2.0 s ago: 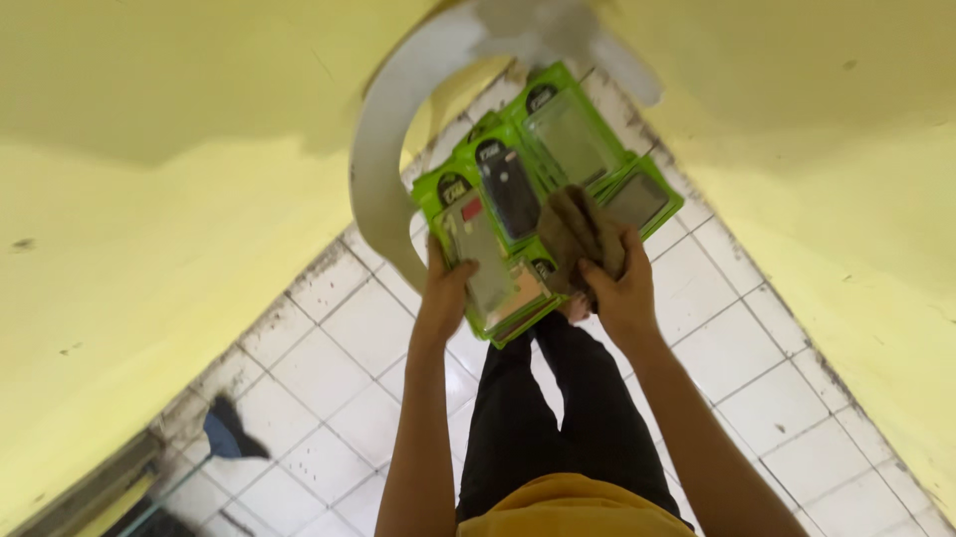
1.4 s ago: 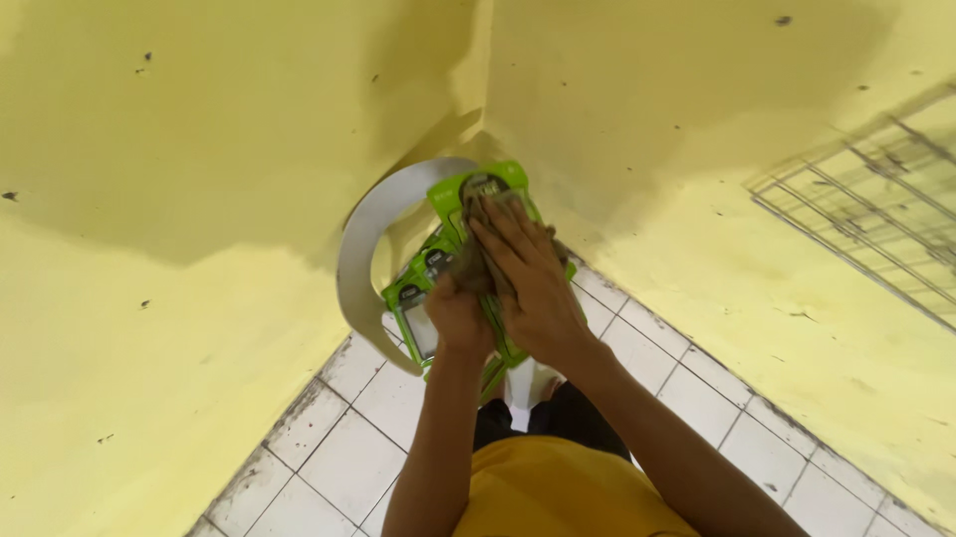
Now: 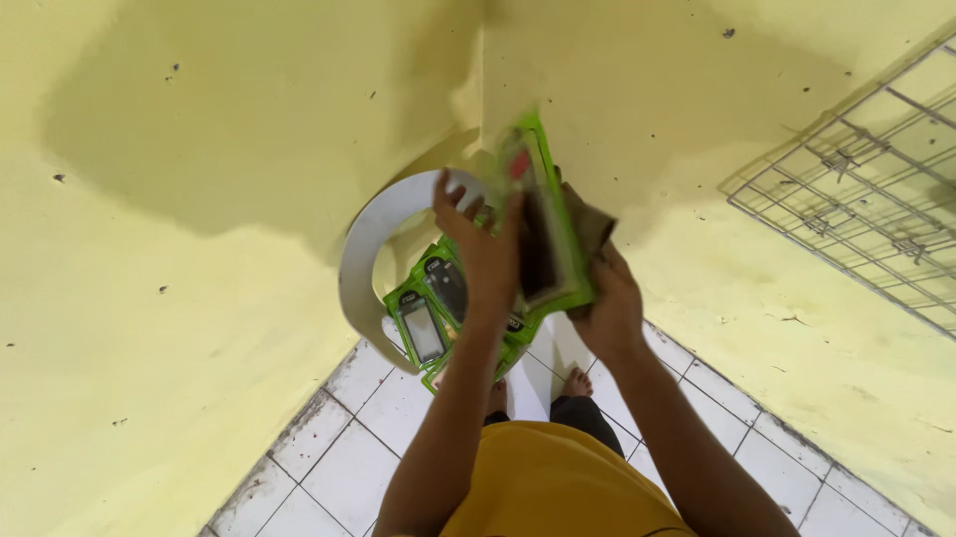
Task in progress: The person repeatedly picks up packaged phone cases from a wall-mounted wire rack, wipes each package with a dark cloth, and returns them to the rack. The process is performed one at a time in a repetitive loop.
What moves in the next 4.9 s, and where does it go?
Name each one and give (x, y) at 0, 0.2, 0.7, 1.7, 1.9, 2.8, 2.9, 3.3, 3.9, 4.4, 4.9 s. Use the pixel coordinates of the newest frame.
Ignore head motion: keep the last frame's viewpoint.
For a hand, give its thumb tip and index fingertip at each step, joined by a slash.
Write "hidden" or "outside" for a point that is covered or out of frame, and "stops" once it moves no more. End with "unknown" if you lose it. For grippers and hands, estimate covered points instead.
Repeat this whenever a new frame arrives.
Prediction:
dark brown cloth: (590, 239) (508, 254) (527, 245) (471, 243) (458, 266) (437, 291) (449, 300) stops
green-packaged dark case with red sticker: (538, 221) (526, 214) (511, 234) (466, 243) (453, 237) (398, 319) (422, 305) (684, 241) outside outside outside
left hand: (513, 199)/(461, 172) (463, 224)/(502, 199) (482, 245)/(495, 217) (425, 214)/(459, 192) (412, 212)/(451, 198) (356, 317)/(386, 302) (387, 298)/(416, 287) (668, 239)/(659, 192) outside outside outside
right hand: (590, 265)/(580, 228) (528, 283)/(515, 227) (585, 174)/(583, 116) (454, 245)/(443, 206) (452, 275)/(436, 237) (453, 290)/(455, 274) (473, 294)/(472, 284) (687, 276)/(680, 271) outside outside outside

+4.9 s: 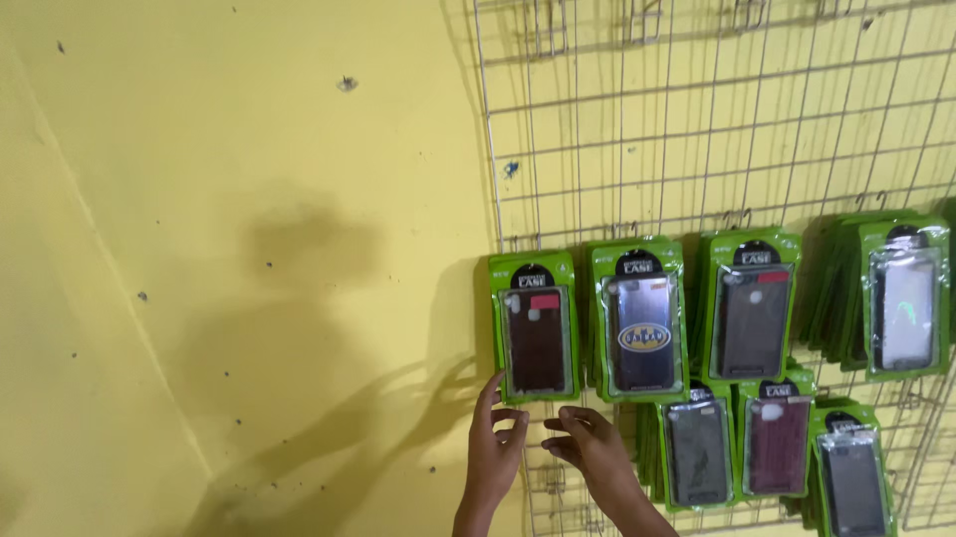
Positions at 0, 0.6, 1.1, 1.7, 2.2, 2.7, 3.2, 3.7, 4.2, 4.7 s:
left hand: (527, 417)/(502, 373) outside outside outside outside outside outside outside outside outside
right hand: (568, 415)/(564, 417) outside outside outside outside outside outside outside outside outside

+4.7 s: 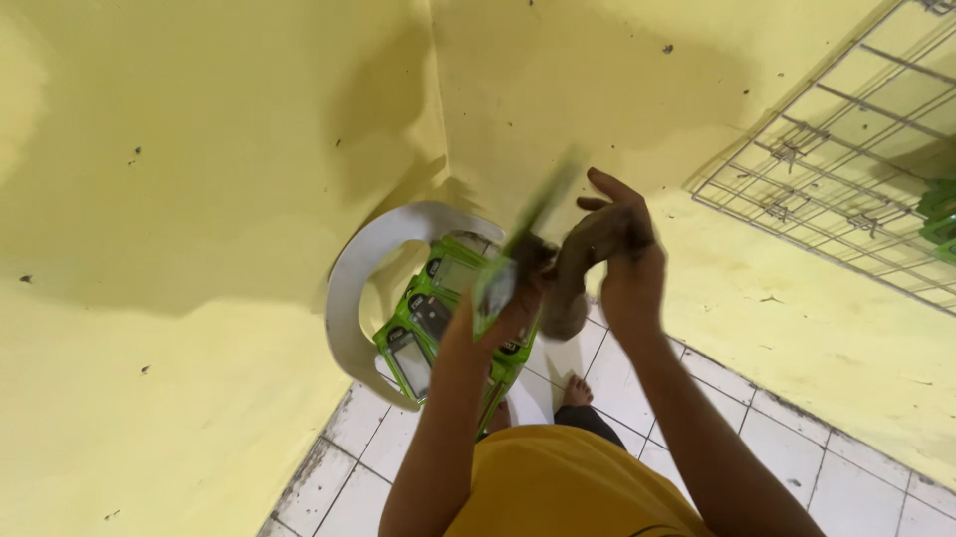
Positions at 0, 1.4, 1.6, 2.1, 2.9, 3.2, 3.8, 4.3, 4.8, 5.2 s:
dark brown cloth: (590, 257) (468, 283) (494, 302) (513, 286) (467, 347) (481, 366) (408, 347) stops
green-packaged smoky gray case: (526, 246) (463, 300) (498, 313) (502, 320) (386, 313) (369, 381) (462, 331) (905, 149) outside outside
left hand: (539, 274)/(539, 239) (431, 291)/(475, 273) (459, 294)/(499, 286) (469, 291)/(504, 283) (353, 304)/(375, 288) (334, 373)/(355, 366) (431, 313)/(442, 313) (914, 163)/(913, 82) outside outside
right hand: (608, 228)/(594, 193) (488, 316)/(486, 259) (492, 297)/(512, 216) (510, 284)/(514, 261) (467, 372)/(448, 356) (473, 348)/(496, 360) (512, 307)/(499, 318) (854, 245)/(857, 231) outside outside

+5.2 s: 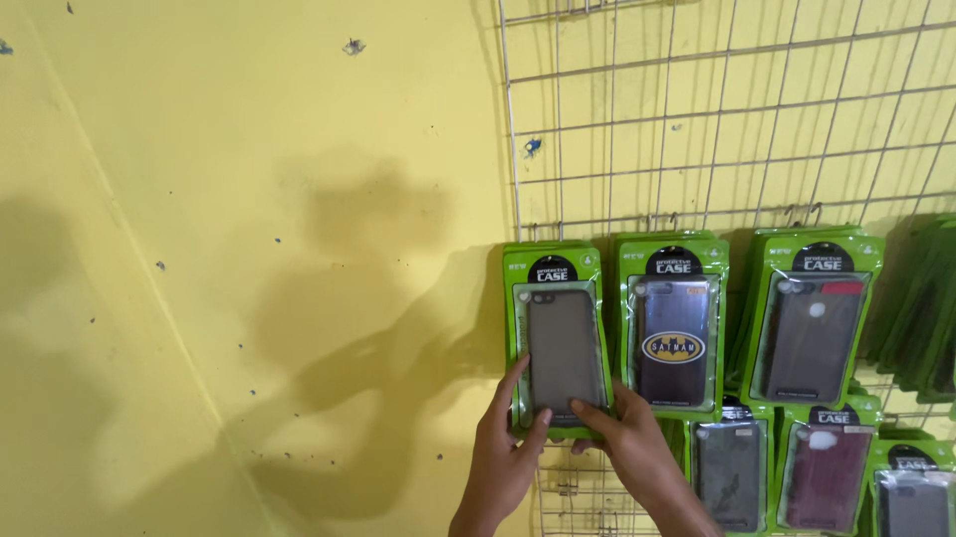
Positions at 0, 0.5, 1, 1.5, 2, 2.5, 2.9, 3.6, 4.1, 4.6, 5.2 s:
green-packaged smoky gray case: (559, 342) (554, 314) hidden hidden hidden hidden hidden hidden hidden hidden hidden
left hand: (547, 415)/(525, 358) (495, 491)/(478, 439) outside outside outside outside outside outside outside outside outside
right hand: (579, 401)/(575, 391) (546, 479)/(541, 460) outside outside outside outside outside outside outside outside outside

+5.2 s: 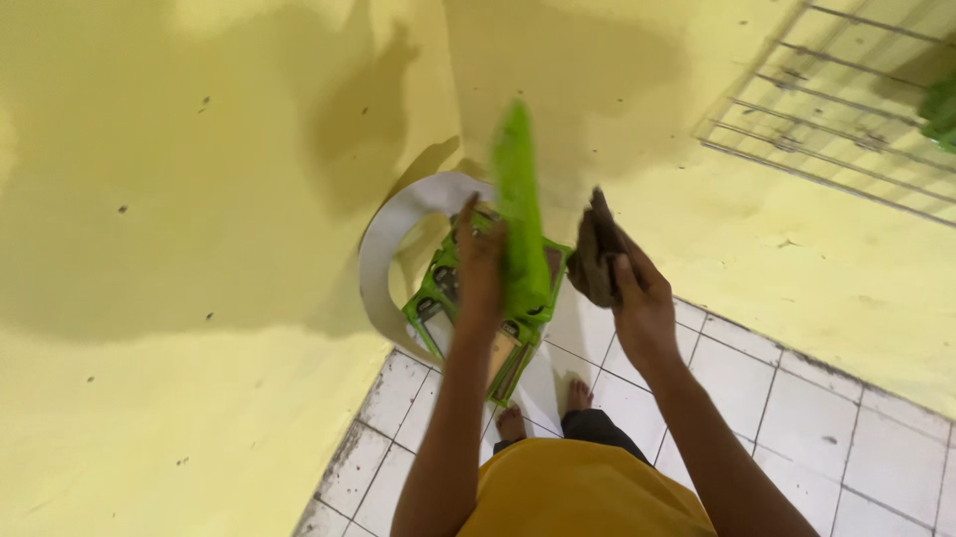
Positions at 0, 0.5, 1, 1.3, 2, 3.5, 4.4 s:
dark brown cloth: (595, 251) (628, 256) (546, 221) (427, 278) (426, 275) hidden hidden
green-packaged clear case: (520, 213) (607, 265) (545, 256) (432, 254) (331, 261) outside outside
left hand: (509, 218)/(504, 195) (577, 278)/(614, 249) (511, 247)/(535, 227) (393, 262)/(422, 245) (323, 288)/(348, 285) outside outside
right hand: (619, 255)/(611, 226) (641, 292)/(630, 259) (539, 269)/(529, 225) (438, 314)/(415, 285) (427, 274)/(431, 271) outside outside

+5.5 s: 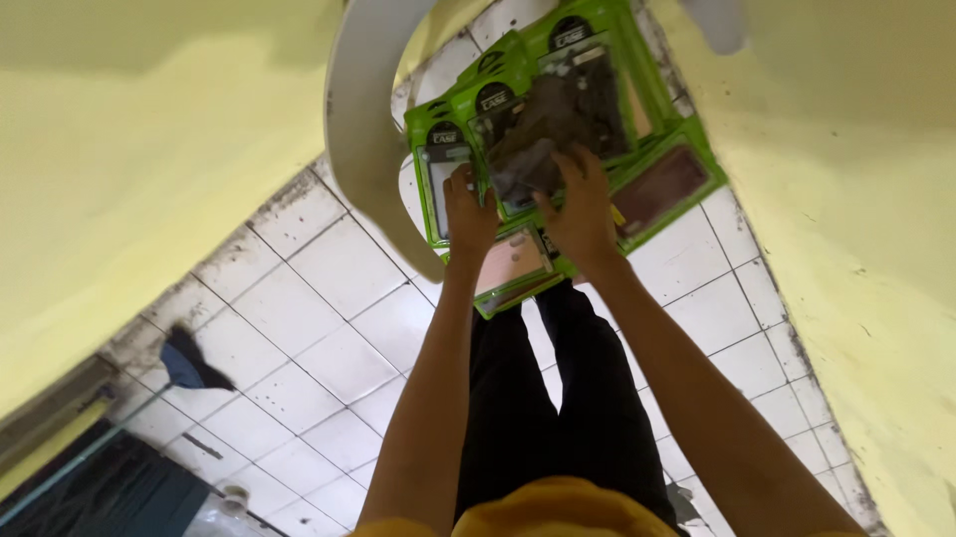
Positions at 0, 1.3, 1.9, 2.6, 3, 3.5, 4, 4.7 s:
dark brown cloth: (538, 142) (729, 266) outside outside outside outside (478, 326) (534, 183)
green-packaged black case: (508, 134) (638, 217) (797, 369) outside (809, 403) (718, 326) (404, 171) (446, 259)
left hand: (488, 194)/(469, 169) (608, 267)/(614, 214) (685, 451)/(845, 443) outside (841, 509)/(897, 409) (759, 366)/(796, 293) (343, 195)/(376, 147) (419, 279)/(420, 228)
right hand: (538, 200)/(557, 156) (700, 304)/(770, 257) outside outside outside (851, 495)/outside (501, 389)/(482, 346) (561, 208)/(580, 179)

